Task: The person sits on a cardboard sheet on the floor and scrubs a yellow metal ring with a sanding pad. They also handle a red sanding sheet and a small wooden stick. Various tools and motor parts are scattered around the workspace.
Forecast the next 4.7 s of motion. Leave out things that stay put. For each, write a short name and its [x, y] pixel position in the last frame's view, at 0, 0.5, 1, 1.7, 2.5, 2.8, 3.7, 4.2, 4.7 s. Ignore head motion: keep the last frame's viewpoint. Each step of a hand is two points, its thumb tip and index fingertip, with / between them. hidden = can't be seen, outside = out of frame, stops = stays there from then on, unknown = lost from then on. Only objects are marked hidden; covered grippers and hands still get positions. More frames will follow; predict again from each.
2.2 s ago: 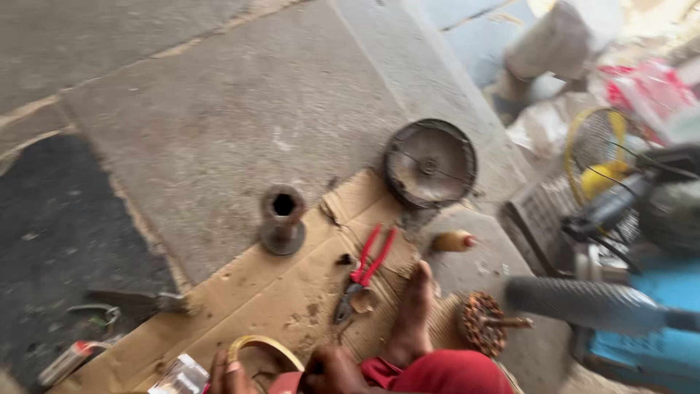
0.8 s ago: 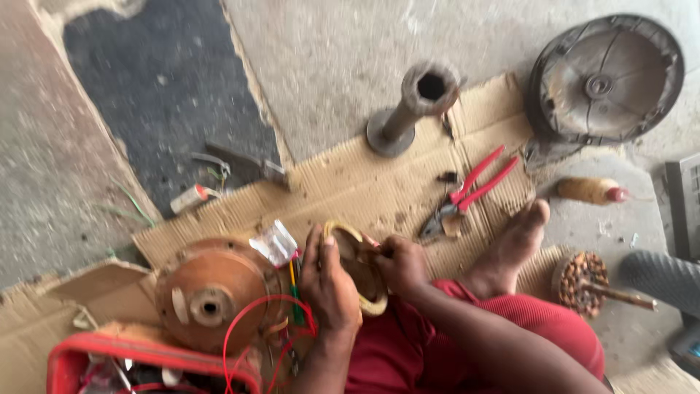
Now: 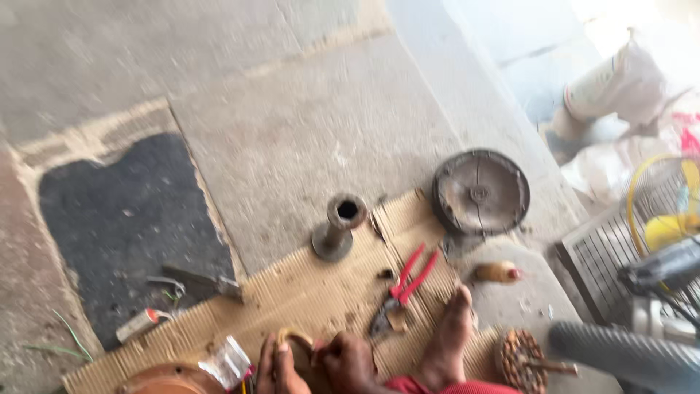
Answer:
red and brown sandpaper piece: [319, 347] [323, 367] [321, 352] [341, 377] [324, 365] [321, 344] [323, 340] [319, 326] [331, 373]
left hand: [279, 346]/[271, 334] [278, 337]/[270, 325] [281, 339]/[276, 327] [279, 342]/[270, 327] [284, 338]/[275, 322] [281, 335]/[272, 319] [280, 329]/[274, 315] stops
right hand: [330, 358]/[338, 356] [332, 350]/[352, 351] [334, 361]/[345, 357] [330, 360]/[346, 373] [319, 365]/[332, 366] [323, 359]/[334, 355] [326, 353]/[336, 350] [322, 353]/[330, 357] [325, 358]/[336, 358]

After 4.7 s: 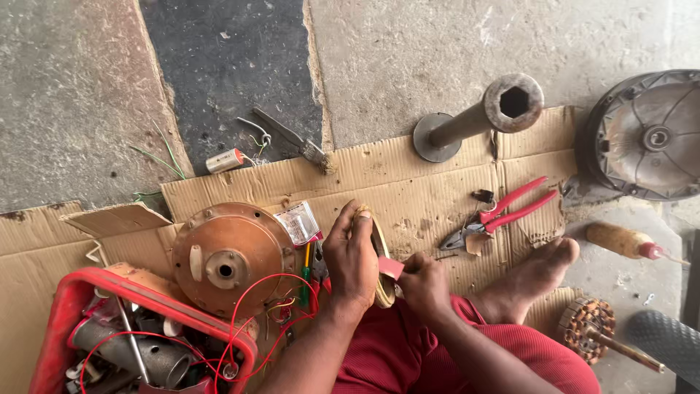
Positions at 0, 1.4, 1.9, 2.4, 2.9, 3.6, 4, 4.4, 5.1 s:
red and brown sandpaper piece: [390, 268] [379, 247] [395, 236] [386, 276] [377, 255] [382, 267] [387, 267] [376, 239] [376, 242]
right hand: [388, 254]/[398, 257] [390, 256]/[399, 257] [388, 256]/[395, 259] [387, 256]/[397, 259] [386, 259]/[393, 259] [377, 267]/[393, 272] [377, 274]/[390, 273] [387, 259]/[395, 263] [382, 257]/[392, 261]

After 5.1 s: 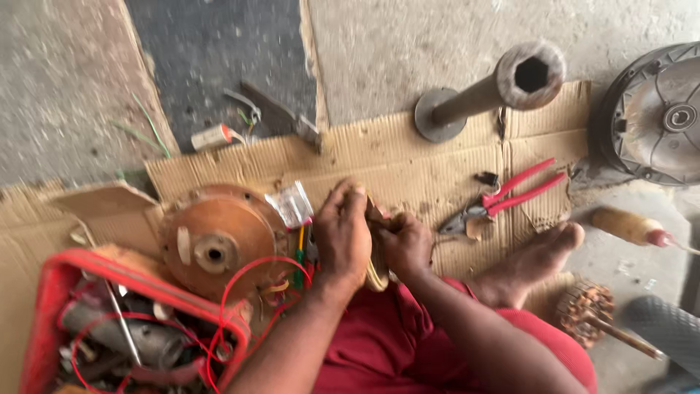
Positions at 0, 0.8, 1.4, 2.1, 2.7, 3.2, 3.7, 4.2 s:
yellow metal ring: [370, 241] [390, 238] [385, 235] [383, 237] [384, 236] [381, 239] [379, 229] [380, 236]
red and brown sandpaper piece: [376, 216] [396, 233] [391, 244] [389, 247] [381, 236] [382, 211] [402, 222] [401, 228]
left hand: [362, 190]/[364, 175] [389, 210]/[360, 184] [375, 200]/[359, 180] [375, 201]/[364, 179] [373, 201]/[362, 181] [367, 195]/[360, 178] stops
right hand: [381, 232]/[393, 236] [391, 259]/[403, 258] [387, 265]/[395, 271] [381, 237]/[390, 246] [387, 243]/[394, 242] [388, 233]/[397, 234] stops

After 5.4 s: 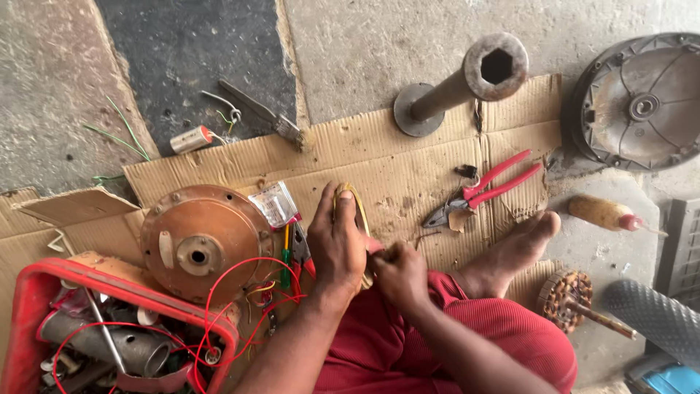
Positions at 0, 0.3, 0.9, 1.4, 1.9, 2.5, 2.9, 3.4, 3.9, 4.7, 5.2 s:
red and brown sandpaper piece: [374, 246] [375, 243] [372, 241] [369, 219] [380, 202] [376, 207] [370, 222] [374, 214] [382, 247] [373, 214] [369, 202]
left hand: [343, 194]/[340, 180] [346, 195]/[339, 181] [342, 192]/[335, 178] [342, 191]/[348, 183] [341, 192]/[333, 177] [343, 190]/[333, 176] [344, 190]/[335, 178] [344, 192]/[337, 179] [342, 185]/[338, 174] [341, 174]/[351, 174] [341, 182]/[354, 186]
right hand: [370, 240]/[376, 247] [368, 237]/[373, 239] [366, 233]/[374, 240] [369, 236]/[377, 237] [373, 237]/[377, 235] [372, 236]/[381, 237] [371, 237]/[382, 238] [373, 237]/[386, 239] [370, 242]/[385, 247] [366, 226]/[377, 227] [370, 229]/[380, 229]

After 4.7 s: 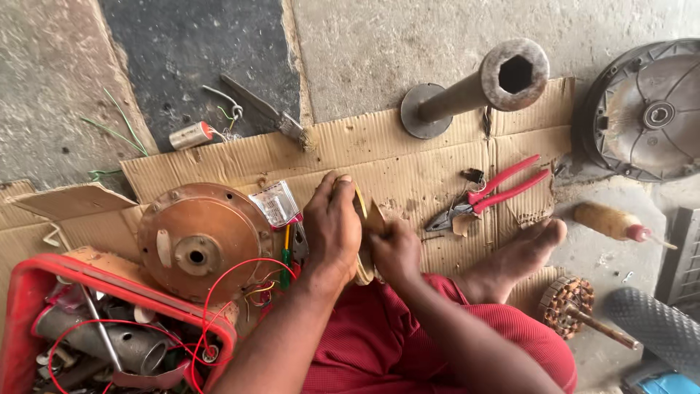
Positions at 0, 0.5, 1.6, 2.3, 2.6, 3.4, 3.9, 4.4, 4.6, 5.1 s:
yellow metal ring: [359, 232] [358, 238] [358, 238] [361, 238] [364, 239] [363, 239] [360, 241] [361, 231] [360, 238] [363, 247]
red and brown sandpaper piece: [375, 219] [371, 207] [379, 234] [373, 226] [369, 223] [373, 253] [367, 221] [375, 204] [379, 247] [373, 223]
left hand: [346, 180]/[355, 180] [346, 189]/[358, 193] [344, 185]/[354, 186] [352, 187]/[363, 189] [350, 190]/[357, 186] [350, 187]/[353, 180] [351, 186]/[361, 189] stops
right hand: [368, 231]/[379, 232] [371, 234]/[382, 235] [363, 243]/[381, 250] [375, 241]/[386, 243] [373, 241]/[385, 241] [360, 248]/[376, 254] [368, 236]/[374, 234] [369, 241]/[379, 243] [365, 238]/[373, 239] [370, 231]/[382, 232]

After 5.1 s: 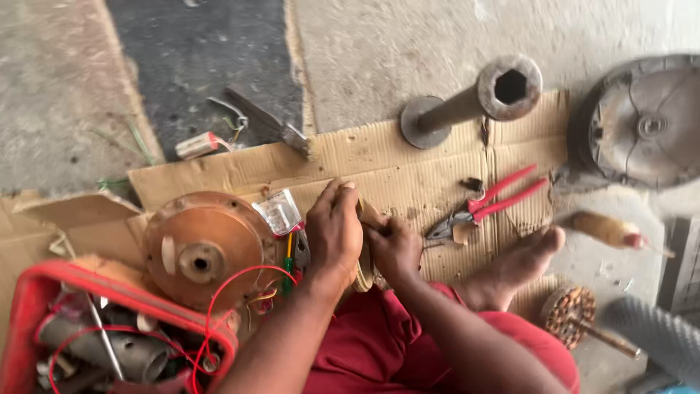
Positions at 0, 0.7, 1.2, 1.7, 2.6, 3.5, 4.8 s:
red and brown sandpaper piece: [371, 217] [382, 238] [371, 241] [368, 232] [367, 228] [380, 212] [379, 219]
left hand: [346, 179]/[356, 185] [362, 207]/[342, 186] [357, 204]/[347, 185] [359, 199]/[347, 183] [360, 195]/[353, 180] [357, 195]/[350, 181] [350, 195]/[344, 179]
right hand: [368, 225]/[380, 226] [375, 263]/[385, 264] [371, 258]/[379, 261] [369, 232]/[375, 235] [370, 238]/[375, 235] [366, 241]/[374, 245] [369, 237]/[380, 239]

